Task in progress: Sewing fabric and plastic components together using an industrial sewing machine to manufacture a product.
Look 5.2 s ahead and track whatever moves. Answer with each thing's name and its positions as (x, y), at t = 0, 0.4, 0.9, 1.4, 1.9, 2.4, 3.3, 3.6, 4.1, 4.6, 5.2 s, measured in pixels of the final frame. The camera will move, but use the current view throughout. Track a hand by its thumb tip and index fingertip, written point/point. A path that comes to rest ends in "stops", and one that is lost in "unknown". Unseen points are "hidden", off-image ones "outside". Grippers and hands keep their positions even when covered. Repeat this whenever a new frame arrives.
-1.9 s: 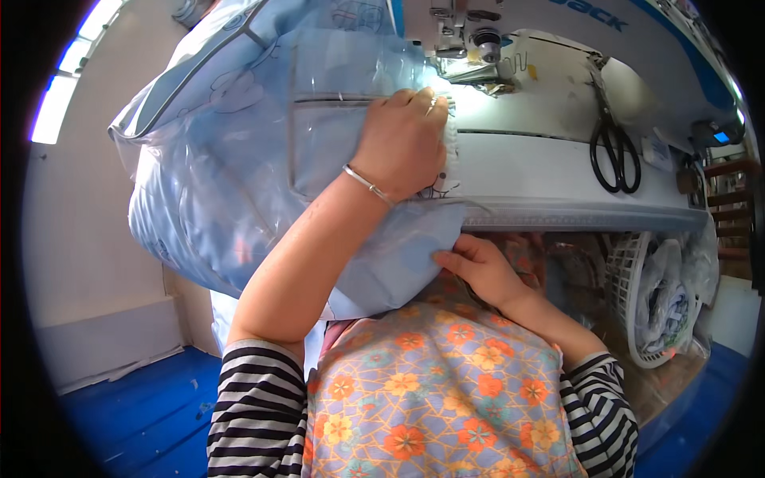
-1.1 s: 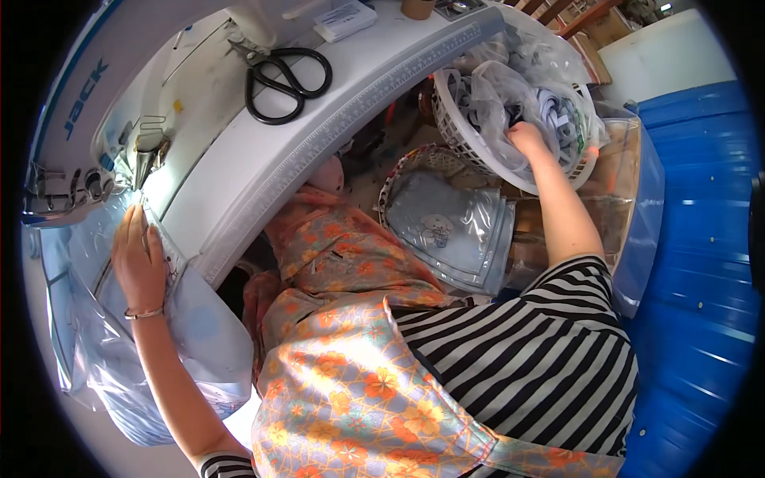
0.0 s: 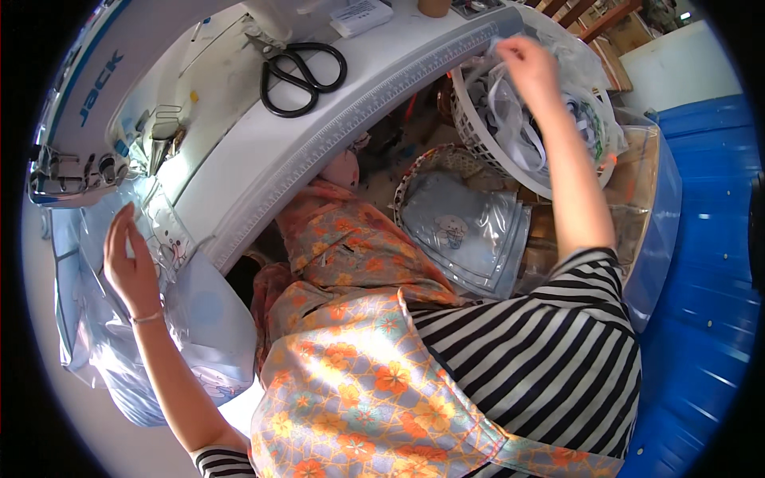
light blue printed fabric cover with clear plastic layer: (161, 317) (161, 317) (161, 317) (161, 317) (140, 350) (138, 323) (137, 316) (141, 314) (144, 314) (135, 308) (136, 314)
pale lavender ribbon strip: (497, 57) (390, 54) (239, 302) (233, 264) (237, 360) (209, 299) hidden hidden (229, 299) (223, 292) (215, 282)
left hand: (130, 224)/(131, 200) (325, 111)/(327, 72) (159, 280)/(208, 189) (234, 294)/(234, 282) (194, 266)/(194, 256) (146, 216)/(151, 213) (157, 181)/(154, 182) (159, 186)/(157, 186) (162, 185)/(161, 186) (225, 328)/(208, 290) (168, 213)/(167, 197)
right hand: (498, 49)/(497, 41) (410, 66)/(386, 32) (248, 285)/(226, 272) (233, 267)/(213, 262) (124, 268)/(115, 275) (218, 263)/(187, 264) (199, 271)/(182, 269) (207, 254)/(190, 248) (186, 214)/(175, 212) (187, 210)/(170, 201) (227, 261)/(195, 257)

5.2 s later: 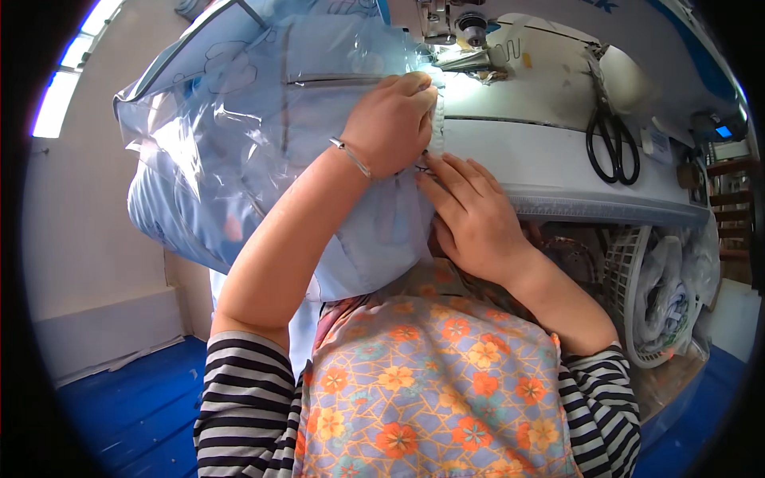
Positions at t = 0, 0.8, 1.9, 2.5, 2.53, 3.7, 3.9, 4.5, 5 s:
light blue printed fabric cover with clear plastic layer: (275, 149) (268, 148) (269, 150) (272, 140) (273, 139) (269, 134) (273, 142) (262, 145) (259, 168)
pale lavender ribbon strip: (412, 209) (400, 203) (428, 196) (439, 220) (439, 220) (441, 196) (322, 132) stops
left hand: (424, 111)/(431, 97) (415, 109)/(430, 79) (421, 102)/(429, 84) (422, 109)/(432, 81) (423, 108)/(432, 81) (422, 136)/(429, 97) (358, 187)/(365, 151) (412, 138)/(411, 129) (170, 140)/(187, 118)
right hand: (449, 206)/(428, 176) (457, 95)/(451, 81) (462, 104)/(454, 96) (435, 194)/(431, 188) (435, 193)/(431, 187) (466, 136)/(472, 131) (456, 161)/(459, 151) (281, 277)/(255, 262) (390, 104)/(372, 99)

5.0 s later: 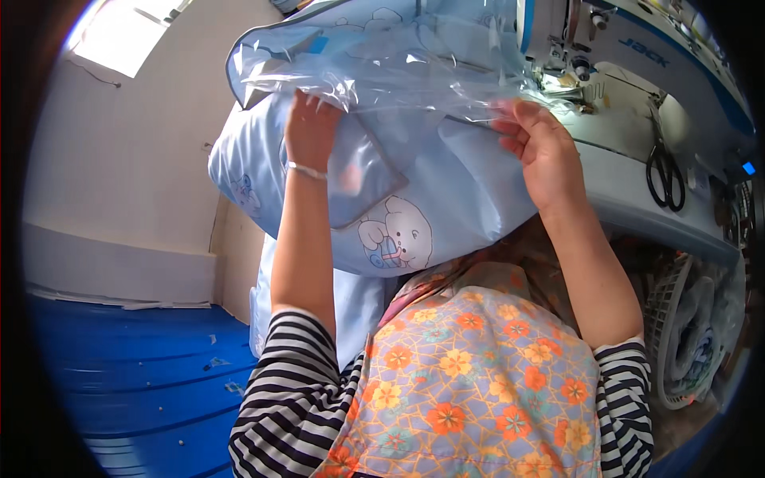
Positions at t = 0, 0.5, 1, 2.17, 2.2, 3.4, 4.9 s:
light blue printed fabric cover with clear plastic layer: (377, 143) (390, 124) (372, 164) (419, 143) (419, 141) (404, 125) (428, 115)
left hand: (293, 94)/(312, 82) (263, 1)/(269, 13) (65, 205)/(88, 232) (532, 144)/(535, 127) (530, 145)/(534, 126) (540, 144)/(534, 118) (522, 128)/(539, 105)
right hand: (523, 109)/(504, 104) (534, 107)/(511, 105) (519, 180)/(515, 200) (514, 311)/(506, 304) (519, 305)/(508, 300) (495, 228)/(488, 216) (512, 226)/(501, 210)

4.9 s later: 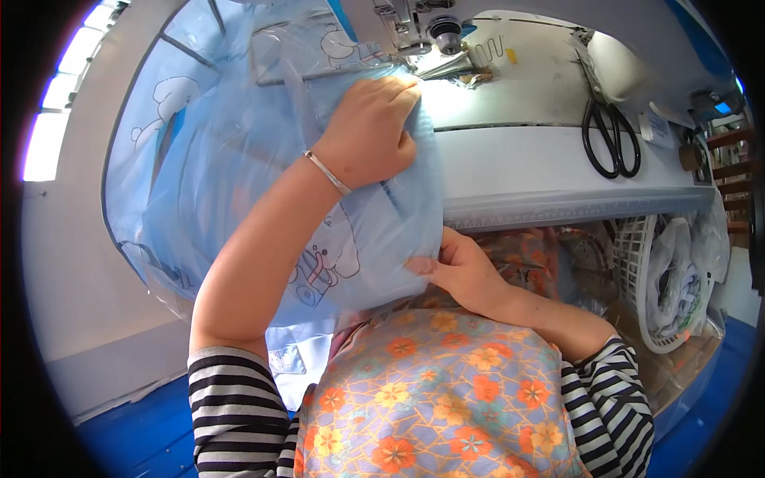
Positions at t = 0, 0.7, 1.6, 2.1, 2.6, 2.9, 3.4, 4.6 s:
light blue printed fabric cover with clear plastic layer: (275, 167) (266, 178) (261, 179) (264, 181) (263, 173) (265, 199) (259, 241) (259, 214)
left hand: (400, 129)/(417, 91) (419, 165)/(423, 124) (437, 169)/(428, 118) (428, 183)/(423, 133) (398, 139)/(413, 103) (245, 215)/(221, 195) (199, 231)/(201, 230) (359, 156)/(361, 127)
right hand: (410, 262)/(396, 242) (401, 277)/(389, 270) (414, 275)/(401, 261) (425, 266)/(412, 253) (445, 232)/(450, 230) (414, 139)/(421, 113) (427, 209)/(422, 190) (424, 318)/(423, 317)

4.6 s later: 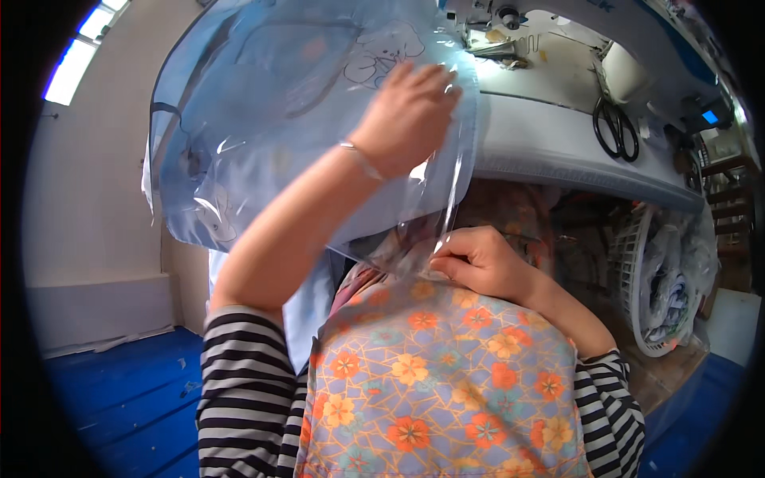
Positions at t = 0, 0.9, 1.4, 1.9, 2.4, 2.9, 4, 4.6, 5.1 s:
light blue printed fabric cover with clear plastic layer: (311, 125) (319, 108) (363, 85) (378, 109) (372, 106) (361, 108) (328, 90) (321, 105) (319, 111)
short gray fabric tab: hidden hidden hidden hidden hidden (659, 244) (479, 67) (440, 52) hidden
left hand: (416, 96)/(422, 75) (459, 102)/(472, 76) (454, 159)/(466, 102) (432, 115)/(433, 116) (426, 111)/(424, 113) (418, 106)/(413, 110) (448, 88)/(447, 88) (468, 75)/(467, 78) (460, 73)/(461, 66)
right hand: (445, 261)/(442, 263) (462, 189)/(445, 178) (580, 219)/(573, 219) (646, 252)/(649, 247) (642, 282)/(643, 280) (652, 248)/(653, 244) (424, 138)/(417, 124) (408, 102)/(410, 92) (407, 102)/(400, 92)

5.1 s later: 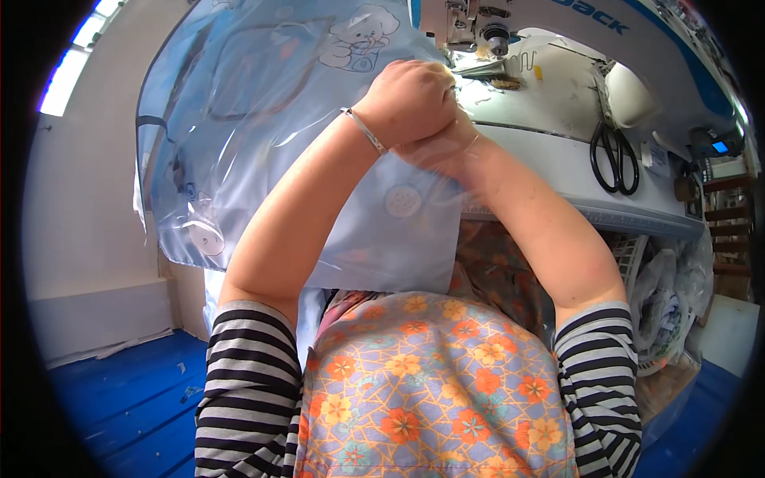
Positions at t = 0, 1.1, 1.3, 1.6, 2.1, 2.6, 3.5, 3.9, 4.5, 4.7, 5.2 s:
light blue printed fabric cover with clear plastic layer: (293, 143) (298, 135) (301, 129) (302, 117) (300, 92) (306, 75) (286, 67) (276, 61) (296, 152) (287, 152) (298, 165)
left hand: (442, 97)/(445, 86) (443, 116)/(448, 94) (439, 127)/(444, 107) (442, 135)/(452, 112) (435, 127)/(454, 101) (436, 138)/(449, 121) (417, 114)/(438, 95) (336, 86)/(360, 56) (358, 312)/(360, 297) (482, 226)/(469, 206) (426, 62)/(427, 61)
right hand: (386, 128)/(379, 116) (475, 204)/(454, 179) (475, 213)/(455, 185) (473, 209)/(453, 181) (463, 191)/(451, 164) (462, 170)/(450, 142) (475, 119)/(456, 98) (474, 117)/(459, 99) (432, 215)/(422, 193) (447, 231)/(439, 218) (447, 230)/(440, 222)

